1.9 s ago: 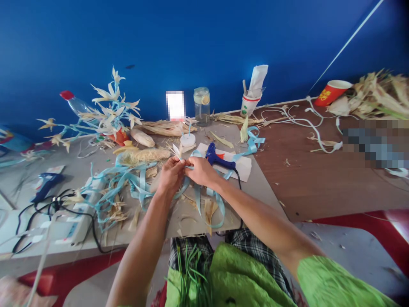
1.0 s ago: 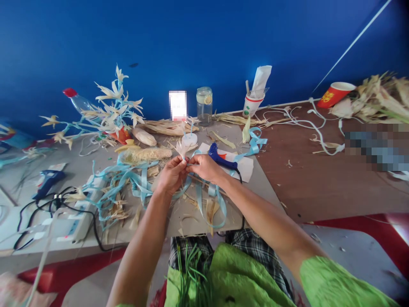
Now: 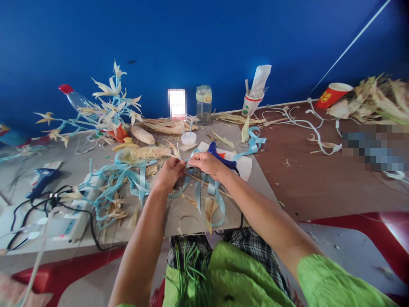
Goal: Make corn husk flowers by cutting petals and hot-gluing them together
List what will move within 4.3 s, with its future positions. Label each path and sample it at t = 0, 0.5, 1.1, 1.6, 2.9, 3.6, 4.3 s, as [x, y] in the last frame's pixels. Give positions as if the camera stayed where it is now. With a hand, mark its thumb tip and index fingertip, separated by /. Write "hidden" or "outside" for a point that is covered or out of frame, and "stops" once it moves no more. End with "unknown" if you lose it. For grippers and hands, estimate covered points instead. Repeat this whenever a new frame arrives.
corn husk flower on a thin stick: [179, 153] [178, 154] [175, 150] [167, 147] [169, 148] stops
light blue ribbon: [200, 185] [199, 182] [199, 168] [200, 175] [199, 173] [199, 174] [200, 179]
blue hot glue gun: [219, 157] [219, 157] [219, 157] [210, 160] [213, 153] [213, 152] [206, 163]
right hand: [187, 163]/[191, 166] [192, 159]/[193, 160] [212, 135]/[213, 139] [216, 163]/[216, 152] [217, 160]/[212, 167] [218, 155]/[215, 165] [207, 170]/[210, 178]

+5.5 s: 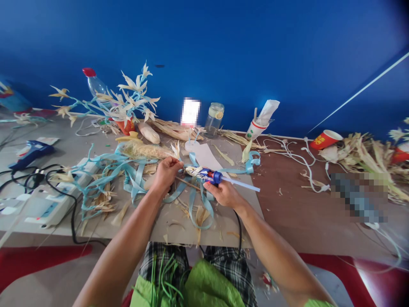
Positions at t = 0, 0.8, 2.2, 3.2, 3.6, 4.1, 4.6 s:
corn husk flower on a thin stick: [177, 153] [177, 153] [178, 154] [192, 163] [192, 163] [217, 151] [202, 159]
light blue ribbon: [197, 189] [197, 190] [198, 186] [199, 183] [199, 184] [203, 182] [203, 186]
blue hot glue gun: [212, 177] [212, 177] [224, 164] [229, 171] stops
left hand: [185, 163]/[180, 166] [184, 163]/[180, 166] [186, 163]/[180, 167] [196, 174]/[194, 174] [199, 173]/[192, 175] [189, 164]/[187, 161] [201, 174]/[202, 168]
right hand: [204, 185]/[199, 173] [205, 183]/[201, 178] [218, 172]/[233, 158] [199, 179]/[200, 180] [197, 180]/[201, 179] [215, 168]/[220, 170] [204, 175]/[210, 174]

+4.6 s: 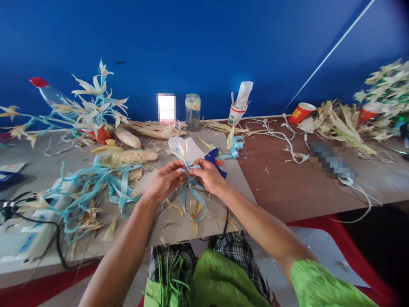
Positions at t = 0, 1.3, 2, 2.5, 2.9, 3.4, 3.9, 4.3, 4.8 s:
corn husk flower on a thin stick: [183, 155] [171, 159] [174, 163] [175, 162] [174, 162] [156, 153] [138, 156] [136, 154] [144, 157]
light blue ribbon: [190, 182] [187, 181] [189, 183] [190, 181] [189, 180] [188, 179] [184, 180] [175, 184] [180, 182]
left hand: [184, 171]/[186, 164] [183, 166]/[175, 172] [185, 169]/[180, 173] [185, 169]/[181, 172] [185, 169]/[183, 174] [166, 159]/[167, 158] [149, 157]/[150, 162] [147, 160]/[151, 164] [153, 163]/[156, 168]
right hand: [189, 171]/[195, 168] [187, 179]/[190, 179] unknown

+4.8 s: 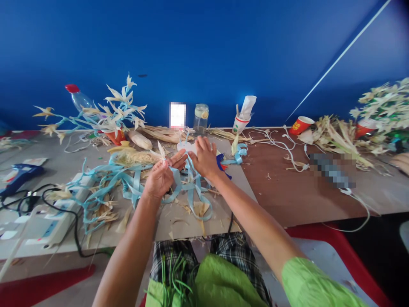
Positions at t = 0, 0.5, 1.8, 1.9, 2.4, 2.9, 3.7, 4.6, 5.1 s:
corn husk flower on a thin stick: [162, 154] [148, 151] [155, 151] [155, 151] [155, 151] [155, 150] [162, 151] [166, 154] [168, 156]
light blue ribbon: [190, 180] [185, 188] [187, 182] [187, 183] [185, 185] [185, 182] [189, 180] stops
black-handled scissors: [172, 181] [172, 181] [172, 181] [172, 181] [175, 177] [182, 160] [195, 144] [197, 165] [217, 146]
left hand: [170, 160]/[172, 165] [154, 153]/[156, 157] [163, 154]/[163, 159] [162, 154]/[163, 159] [162, 154]/[163, 159] [163, 155]/[164, 159] [170, 159]/[171, 162] [175, 160]/[175, 164] [175, 160]/[176, 163]
right hand: [189, 152]/[193, 142] [173, 170]/[174, 172] [183, 164]/[185, 165] [184, 166]/[185, 166] [183, 165]/[182, 165] [188, 159]/[184, 157] [188, 148]/[190, 147] [190, 168]/[184, 164] [203, 162]/[190, 156]

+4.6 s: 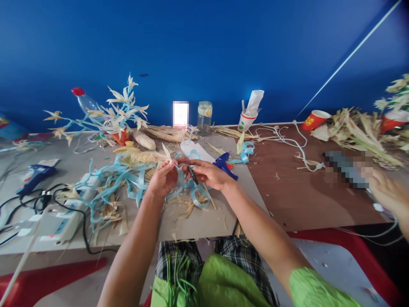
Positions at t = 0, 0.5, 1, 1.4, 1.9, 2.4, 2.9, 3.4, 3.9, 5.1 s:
corn husk flower on a thin stick: [167, 155] [170, 157] [169, 157] [170, 156] [176, 158] [171, 157] [167, 155] [166, 155] stops
black-handled scissors: [192, 172] [203, 157] [199, 157] [193, 160] [196, 157] [197, 159] [203, 168] [205, 177] [199, 175] [196, 173]
right hand: [192, 169]/[186, 166] [205, 164]/[192, 157] [193, 165]/[192, 157] [191, 171]/[189, 159] [199, 164]/[193, 152] [197, 166]/[193, 153] [207, 172]/[193, 171] [207, 183]/[203, 184] [201, 180]/[198, 184] [198, 182]/[196, 181]

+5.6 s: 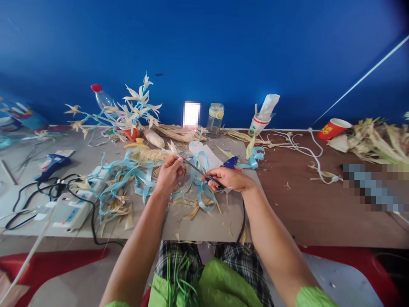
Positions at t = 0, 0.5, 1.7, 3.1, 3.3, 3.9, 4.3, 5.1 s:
corn husk flower on a thin stick: [174, 150] [177, 150] [171, 150] [169, 149] [166, 153] [173, 152] [174, 151] [170, 152]
black-handled scissors: [204, 174] [203, 174] [195, 176] [191, 173] stops
left hand: [185, 157]/[184, 160] [185, 158]/[185, 154] [177, 154]/[178, 154] [177, 154]/[178, 154] [176, 154]/[175, 159] [182, 155]/[180, 163] [183, 156]/[181, 164] [179, 156]/[179, 163]
right hand: [205, 183]/[203, 182] [202, 181]/[200, 181] [194, 184]/[192, 182] [191, 179]/[189, 181] [191, 178]/[190, 180] [189, 180]/[191, 179] [188, 181]/[187, 180] [188, 180]/[188, 183]

